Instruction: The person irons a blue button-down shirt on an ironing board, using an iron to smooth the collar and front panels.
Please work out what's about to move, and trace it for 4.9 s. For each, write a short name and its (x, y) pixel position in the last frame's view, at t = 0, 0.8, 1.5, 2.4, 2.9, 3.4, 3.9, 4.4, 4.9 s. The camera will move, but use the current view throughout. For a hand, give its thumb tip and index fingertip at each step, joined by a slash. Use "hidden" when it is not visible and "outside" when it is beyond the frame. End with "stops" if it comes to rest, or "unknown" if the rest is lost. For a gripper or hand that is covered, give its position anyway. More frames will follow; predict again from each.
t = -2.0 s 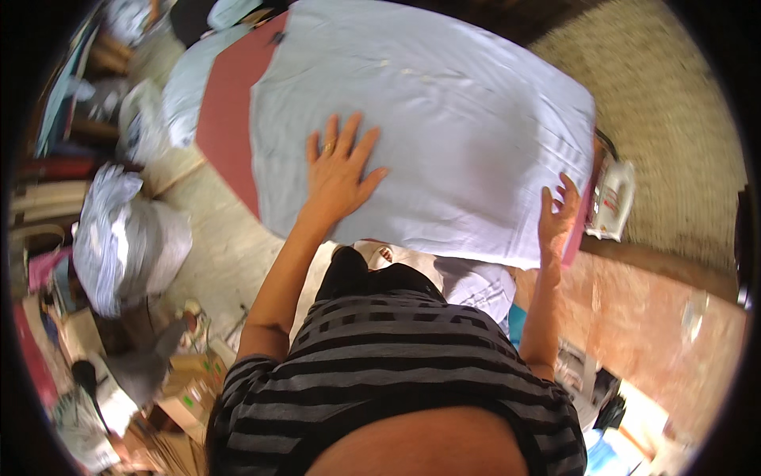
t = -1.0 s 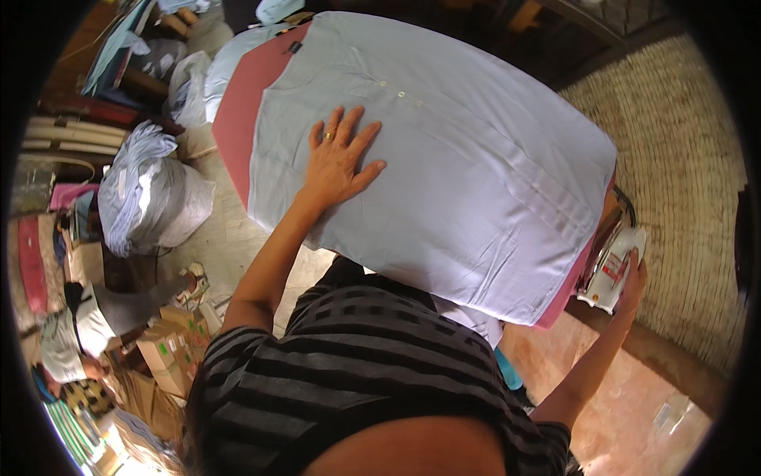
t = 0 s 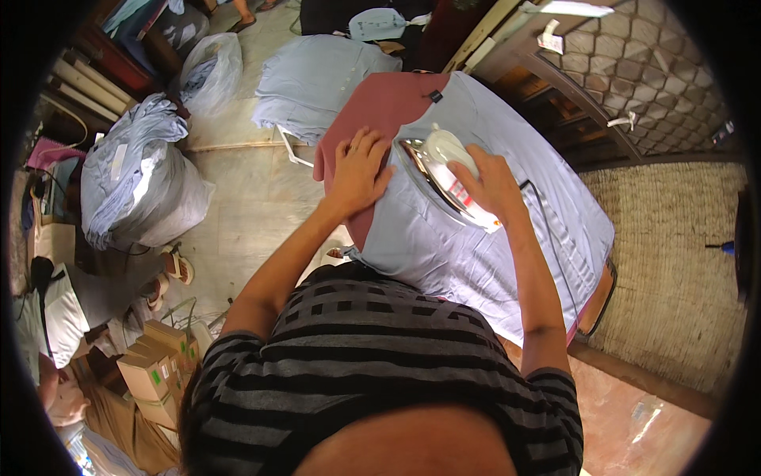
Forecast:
white clothes iron: (452, 176) (421, 169) (432, 186) (447, 173) (478, 201) (482, 187) (463, 173) (469, 172) (481, 170)
left hand: (390, 169)/(388, 140) (378, 203)/(369, 205) (375, 204)/(367, 206) (377, 214)/(370, 210) (408, 140)/(402, 121) (423, 137)/(425, 128) (417, 139)/(419, 130) (450, 143)/(451, 137) (465, 153)/(467, 145)
right hand: (451, 165)/(464, 160) (416, 152)/(431, 150) (430, 172)/(447, 170) (444, 173)/(456, 173) (475, 215)/(487, 219) (497, 202)/(487, 208) (461, 199)/(460, 198) (477, 195)/(466, 203) (483, 192)/(474, 199)

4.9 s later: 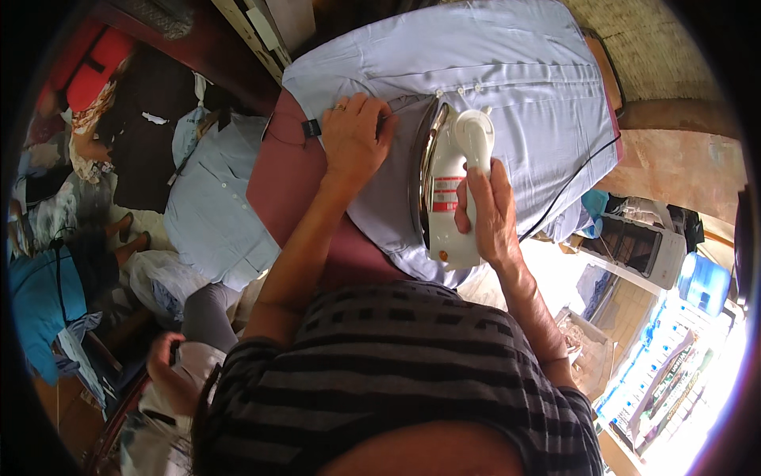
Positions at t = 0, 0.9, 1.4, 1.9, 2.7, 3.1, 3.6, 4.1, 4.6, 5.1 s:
white clothes iron: (458, 184) (456, 184) (506, 102) (438, 53) (404, 53) (385, 59) (392, 58) (387, 73) (365, 142) (394, 182)
left hand: (393, 121)/(387, 116) (385, 116)/(382, 114) (378, 107)/(376, 105) (373, 111)/(372, 109) (397, 173)/(386, 161) (390, 172)/(378, 156) (384, 169)/(371, 157) (463, 164)/(442, 144) (371, 229)/(349, 232) (385, 249)/(387, 261)
right hand: (471, 176)/(467, 182) (468, 189)/(460, 187) (516, 97)/(517, 94) (425, 43)/(424, 38) (402, 45)/(406, 37) (381, 53)/(381, 43) (384, 50)/(385, 35) (386, 69)/(375, 47) (360, 147)/(353, 116) (366, 196)/(373, 159)

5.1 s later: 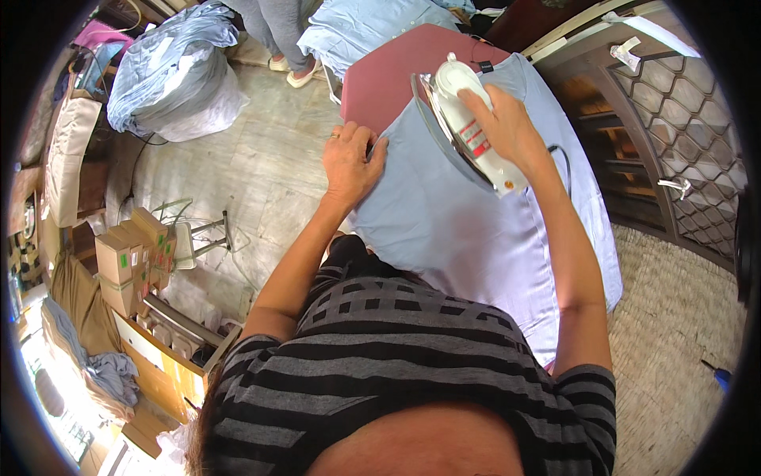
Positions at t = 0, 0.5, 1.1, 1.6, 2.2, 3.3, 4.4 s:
white clothes iron: (467, 125) (429, 121) (437, 133) (510, 196) (516, 143) (553, 374) (549, 262)
left hand: (384, 144)/(373, 146) (387, 146)/(379, 145) (385, 150)/(379, 149) (425, 112)/(413, 98) (429, 107)/(420, 98) (478, 150)/(484, 126) (511, 196)/(526, 167)
right hand: (462, 94)/(479, 110) (424, 99)/(443, 114) (435, 117)/(446, 128) (535, 181)/(524, 184) (545, 125)/(540, 136) (569, 375)/(565, 367) (565, 258)/(556, 264)

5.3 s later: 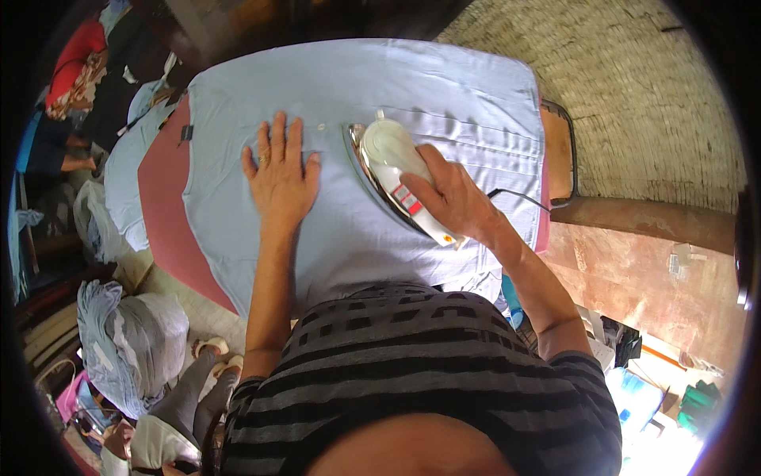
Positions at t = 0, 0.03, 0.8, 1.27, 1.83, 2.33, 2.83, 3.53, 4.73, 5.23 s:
white clothes iron: (398, 178) (411, 183) (511, 160) (579, 193) (565, 166) (574, 170) stops
light blue button-down shirt: (351, 173) (351, 173) (351, 173) (351, 173) (351, 173) (351, 173) (363, 161) (360, 173) (418, 161) (407, 181)
left hand: (311, 158)/(296, 123) (310, 157)/(295, 122) (378, 155)/(363, 118) (461, 154)/(469, 136) (513, 135)/(528, 135) (369, 190)/(372, 172) (225, 242)/(197, 250) (226, 301)/(226, 310) (518, 92)/(521, 91) (530, 100)/(539, 99)
right hand: (410, 178)/(418, 161) (419, 182)/(427, 166) (513, 172)/(508, 155) (586, 175)/(581, 181) (573, 151)/(567, 151) (522, 185)/(537, 165) (524, 198)/(544, 181) (526, 234)/(524, 236) (511, 247)/(512, 253) (531, 249)/(531, 252)

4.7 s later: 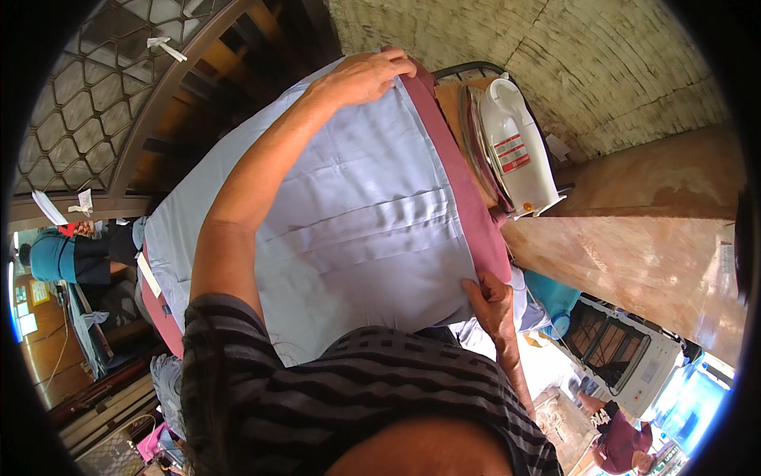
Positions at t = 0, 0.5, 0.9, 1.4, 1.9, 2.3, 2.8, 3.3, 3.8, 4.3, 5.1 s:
light blue button-down shirt: (327, 220) (336, 238) (315, 248) (255, 280) (264, 266) (283, 253) (277, 210) (291, 222) (315, 207) stops
left hand: (395, 82)/(398, 78) (427, 78)/(436, 69) (331, 137)/(327, 121) (169, 306)/(154, 301) (200, 328)/(197, 331) (202, 333)/(194, 333) (203, 332)/(196, 331) (204, 332)/(195, 330) (237, 323)/(214, 309) (233, 319)/(212, 306) (231, 317)/(208, 305)
right hand: (465, 283)/(471, 288) (500, 275)/(505, 278) (486, 235)/(493, 221) (187, 241)/(174, 237) (205, 310)/(195, 313) (217, 292)/(209, 294) (215, 283)/(209, 285) (218, 332)/(209, 332) (192, 248)/(177, 242) (178, 253)/(165, 241) (355, 301)/(348, 299)

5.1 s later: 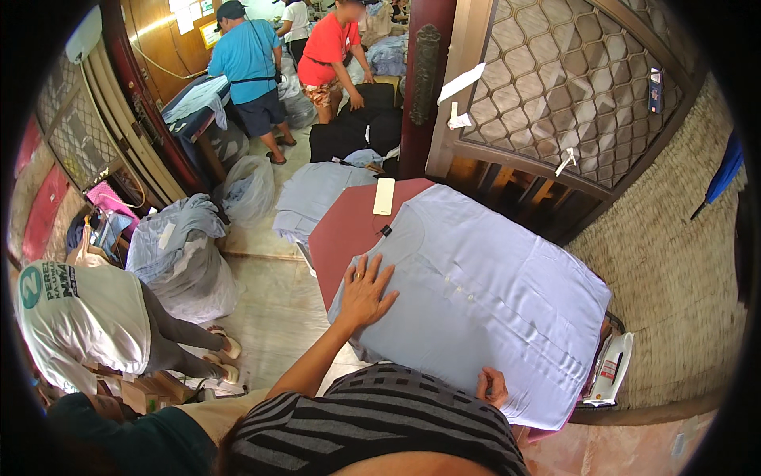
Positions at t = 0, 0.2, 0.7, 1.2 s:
left hand: (395, 294)/(390, 267) (395, 293)/(390, 265) (392, 293)/(389, 265) (412, 293)/(410, 265)

